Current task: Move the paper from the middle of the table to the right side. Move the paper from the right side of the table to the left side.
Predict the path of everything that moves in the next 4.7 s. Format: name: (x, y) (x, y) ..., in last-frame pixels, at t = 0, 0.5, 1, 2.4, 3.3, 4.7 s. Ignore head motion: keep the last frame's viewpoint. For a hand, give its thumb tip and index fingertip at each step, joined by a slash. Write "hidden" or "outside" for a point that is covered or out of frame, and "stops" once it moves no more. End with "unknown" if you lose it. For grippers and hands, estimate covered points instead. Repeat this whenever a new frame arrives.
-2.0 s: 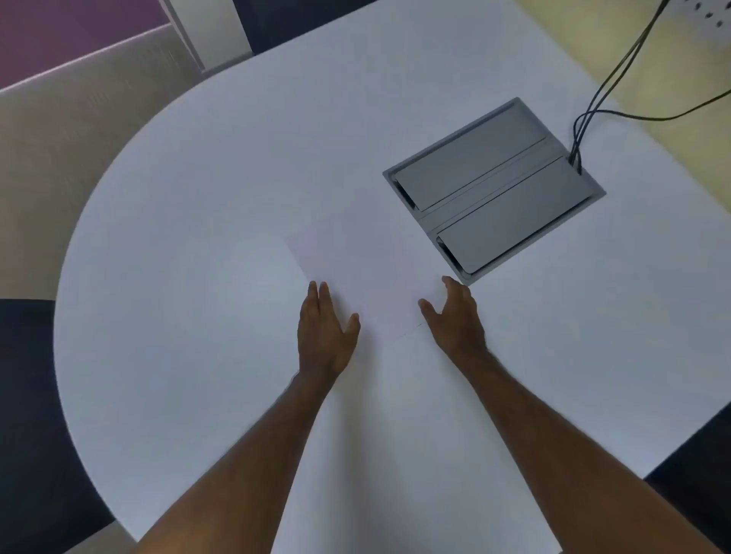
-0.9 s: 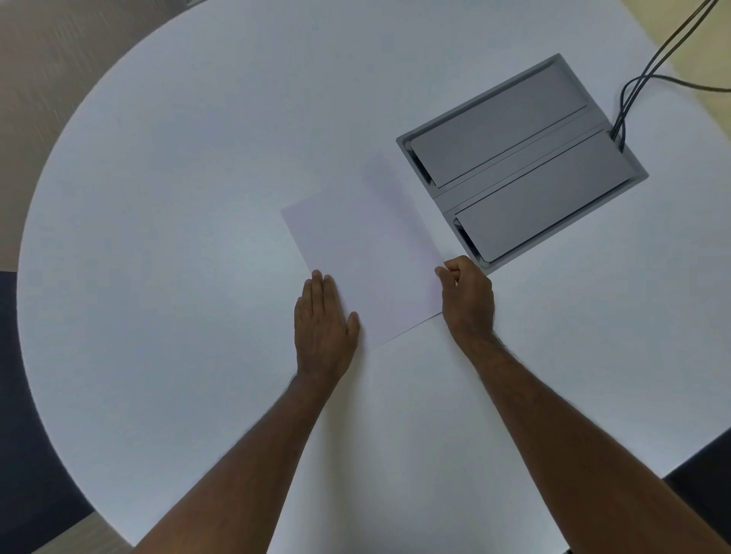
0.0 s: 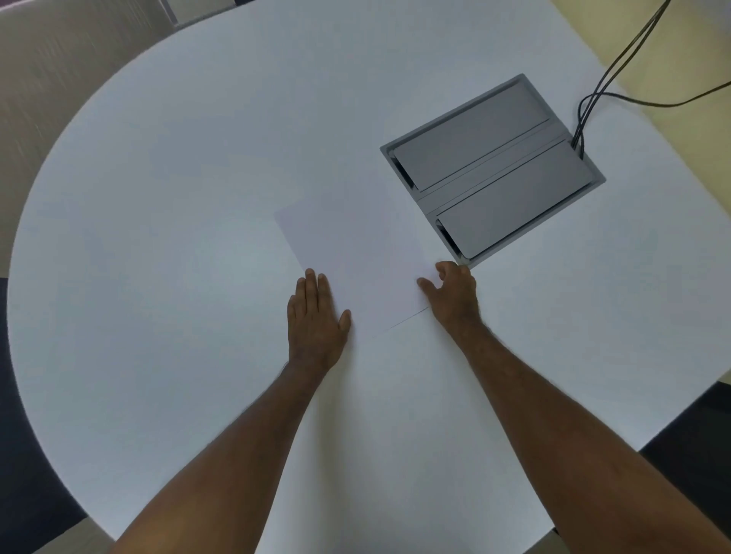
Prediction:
white paper sheet: (365, 255) (363, 251) (427, 265) (572, 360) (569, 355) (562, 337)
left hand: (344, 312)/(316, 279) (342, 310)/(316, 277) (376, 284)/(355, 278) (536, 390)/(522, 350) (535, 391)/(522, 354) (353, 302)/(317, 273)
right hand: (421, 281)/(439, 270) (438, 270)/(438, 272) (509, 317)/(505, 316) (584, 405)/(617, 374) (598, 395)/(617, 370) (420, 267)/(429, 254)

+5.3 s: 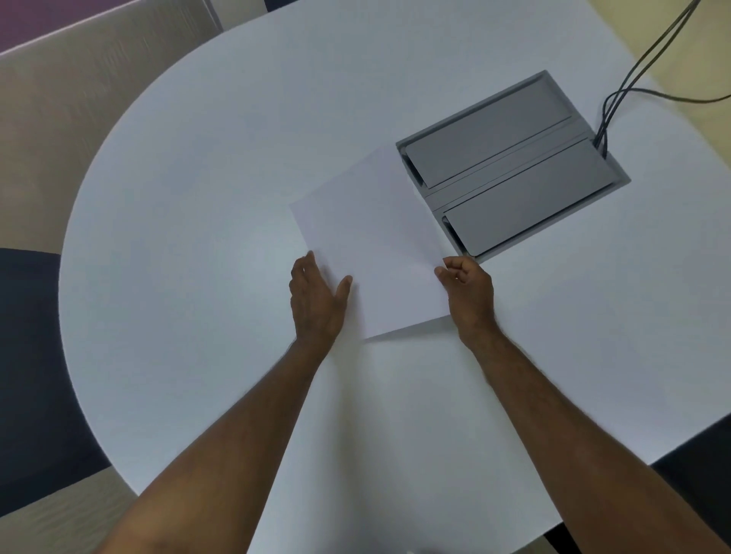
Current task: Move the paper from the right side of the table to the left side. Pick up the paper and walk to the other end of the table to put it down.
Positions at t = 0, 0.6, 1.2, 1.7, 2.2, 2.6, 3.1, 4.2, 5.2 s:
white paper sheet: (375, 246) (333, 313) (202, 321) (182, 309) (179, 311) stops
left hand: (346, 277)/(306, 258) (271, 320)/(274, 333) (157, 295)/(149, 309) (146, 281)/(149, 276) (161, 321)/(146, 290) (159, 318)/(144, 285) (187, 314)/(175, 284) (359, 283)/(324, 249) (351, 282)/(305, 259)
right hand: (440, 272)/(442, 267) (383, 359)/(389, 348) (231, 372)/(240, 363) (203, 361)/(225, 329) (196, 363)/(216, 333) (197, 366)/(212, 333) (228, 351)/(245, 324) (396, 264)/(438, 238) (420, 266)/(421, 263)

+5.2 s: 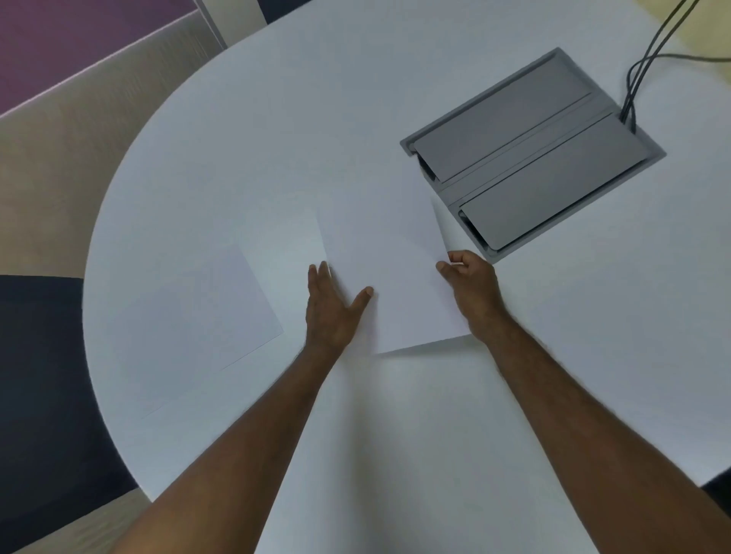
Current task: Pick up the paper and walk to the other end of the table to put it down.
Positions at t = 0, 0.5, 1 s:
white paper sheet: (391, 258) (304, 343) outside
left hand: (366, 286)/(318, 266) (242, 367)/(255, 380) outside
right hand: (439, 265)/(439, 262) (373, 344)/(374, 339) outside

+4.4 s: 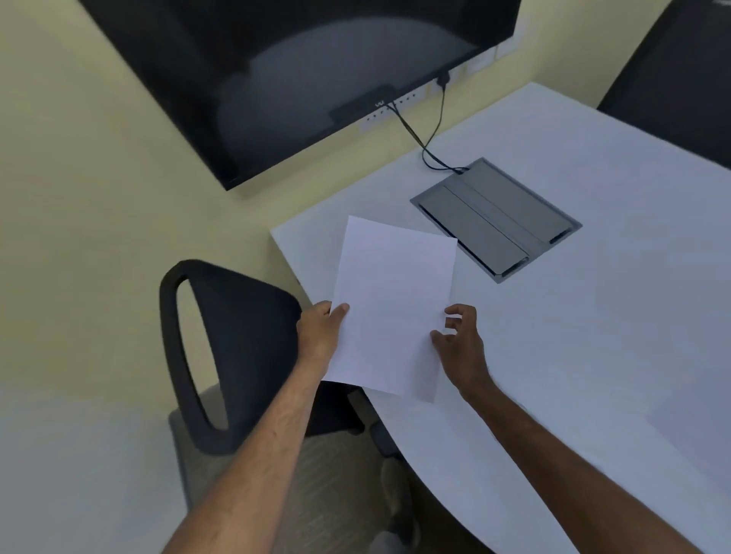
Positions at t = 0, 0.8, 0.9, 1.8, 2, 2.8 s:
white paper sheet: (391, 308) (383, 293) stops
left hand: (346, 306)/(327, 321) (358, 279)/(346, 281) (359, 278)/(348, 284) (366, 289)/(361, 273) stops
right hand: (435, 331)/(444, 312) (394, 328)/(401, 317) (394, 327)/(401, 316) (386, 322)/(400, 307) stops

